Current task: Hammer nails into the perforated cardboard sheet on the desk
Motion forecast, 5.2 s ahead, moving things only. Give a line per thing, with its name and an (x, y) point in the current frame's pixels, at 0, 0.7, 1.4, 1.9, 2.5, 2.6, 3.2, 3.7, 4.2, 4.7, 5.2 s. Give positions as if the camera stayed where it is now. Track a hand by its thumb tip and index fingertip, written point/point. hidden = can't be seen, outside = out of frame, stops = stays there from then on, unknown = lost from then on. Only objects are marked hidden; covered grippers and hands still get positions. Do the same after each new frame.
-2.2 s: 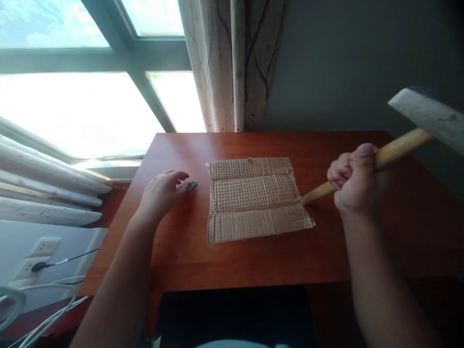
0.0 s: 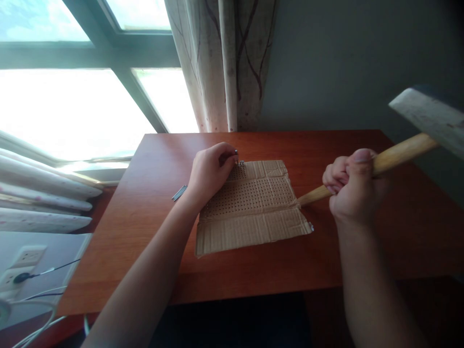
wooden-handled hammer: (397, 155) (390, 154) (272, 143) (265, 138) (262, 147) (264, 142) (262, 152) (262, 150) (258, 153) (259, 155) (313, 133)
left hand: (234, 159)/(235, 158) (235, 159)/(238, 159) (235, 160)/(240, 159) (235, 160)/(240, 161) (235, 161)/(240, 162) (235, 161)/(241, 161) (235, 164)/(240, 165) (234, 170)/(237, 168) stops
right hand: (359, 150)/(356, 181) (356, 147)/(354, 178) (272, 154)/(293, 162) (263, 149)/(284, 161) (261, 155)/(282, 166) (262, 152)/(283, 164) (261, 161)/(280, 171) (262, 159)/(280, 170) (257, 162)/(273, 172) (259, 164)/(273, 174) (297, 137)/(312, 156)

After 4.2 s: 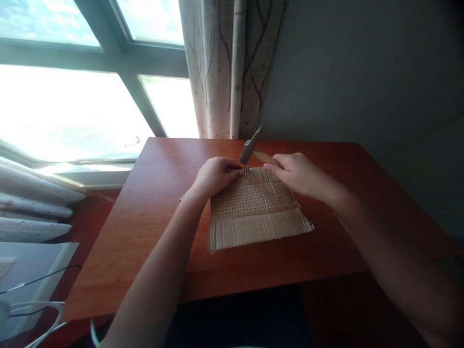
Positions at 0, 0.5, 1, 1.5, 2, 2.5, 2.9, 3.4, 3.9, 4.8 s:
wooden-handled hammer: (265, 159) (266, 161) (314, 144) (355, 157) (366, 162) (366, 164) (370, 166) (373, 166) (381, 167) (378, 169)
small steel nail: hidden hidden hidden hidden hidden hidden hidden (224, 159) (242, 164) (242, 163)
left hand: (242, 174)/(243, 171) (241, 174)/(242, 172) (241, 174)/(242, 173) (241, 172)/(240, 170) (202, 171)/(202, 171) (188, 191)/(186, 193) (187, 191)/(187, 194) (225, 161)/(224, 160) (242, 164)/(241, 164) (241, 164)/(241, 163)
right hand: (264, 167)/(279, 175) (265, 169)/(278, 177) (301, 146)/(312, 162) (332, 154)/(333, 176) (339, 156)/(342, 181) (338, 157)/(341, 183) (341, 161)/(344, 186) (343, 161)/(345, 186) (349, 161)/(351, 185) (346, 163)/(349, 186)

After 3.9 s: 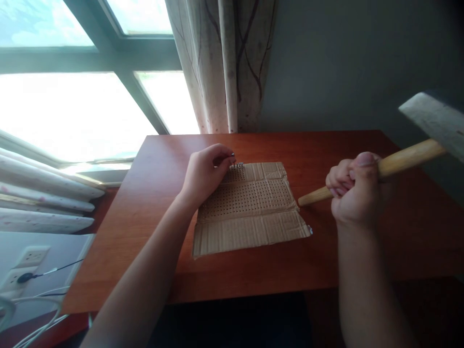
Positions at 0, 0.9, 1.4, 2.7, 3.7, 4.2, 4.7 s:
wooden-handled hammer: (403, 159) (399, 162) (401, 162) (393, 155) (262, 136) (260, 147) (262, 145)
right hand: (358, 153)/(361, 183) (353, 155)/(359, 185) (354, 155)/(359, 185) (355, 151)/(353, 181) (256, 153)/(283, 161) (262, 156)/(283, 165) (263, 157)/(282, 165)

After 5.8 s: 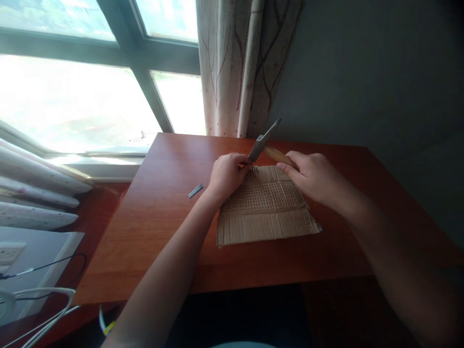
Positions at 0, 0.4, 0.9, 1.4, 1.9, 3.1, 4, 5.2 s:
wooden-handled hammer: (278, 157) (276, 155) (294, 158) (294, 162) (296, 158) (290, 164) (292, 162) (280, 151)
right hand: (279, 164)/(295, 172) (277, 165)/(292, 174) (293, 167)/(302, 178) (283, 170)/(292, 176) (283, 166)/(291, 170) (281, 174)/(291, 178) (281, 171)/(290, 175) (279, 159)/(300, 172)

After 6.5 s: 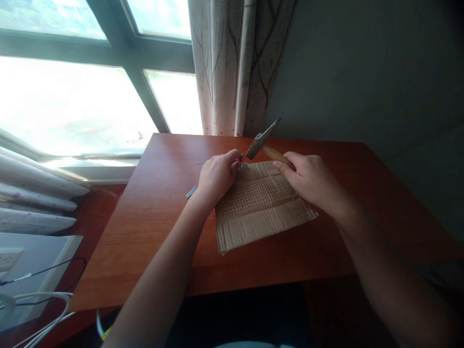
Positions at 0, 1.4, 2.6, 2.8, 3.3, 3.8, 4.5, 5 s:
wooden-handled hammer: (276, 156) (295, 163) (289, 156) (278, 145) (269, 142) (266, 150) (290, 160) (293, 158)
right hand: (276, 163)/(290, 174) (279, 174)/(292, 177) (285, 159)/(295, 174) (275, 150)/(291, 166) (268, 150)/(289, 163) (267, 155)/(285, 167) (281, 165)/(294, 176) (280, 167)/(288, 173)

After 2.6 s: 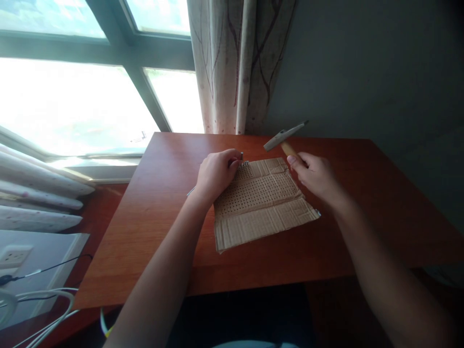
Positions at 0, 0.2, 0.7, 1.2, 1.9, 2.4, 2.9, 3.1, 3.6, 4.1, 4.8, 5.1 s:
wooden-handled hammer: (291, 154) (279, 143) (270, 139) (267, 148) (293, 158) stops
right hand: (287, 157)/(297, 172) (276, 148)/(293, 164) (269, 148)/(291, 161) (268, 154)/(287, 165) (283, 163)/(296, 175) (282, 165)/(290, 172) (281, 165)/(289, 171) (281, 165)/(289, 171) (281, 165)/(289, 172) (282, 165)/(290, 171) (281, 166)/(289, 172) (284, 163)/(293, 173)

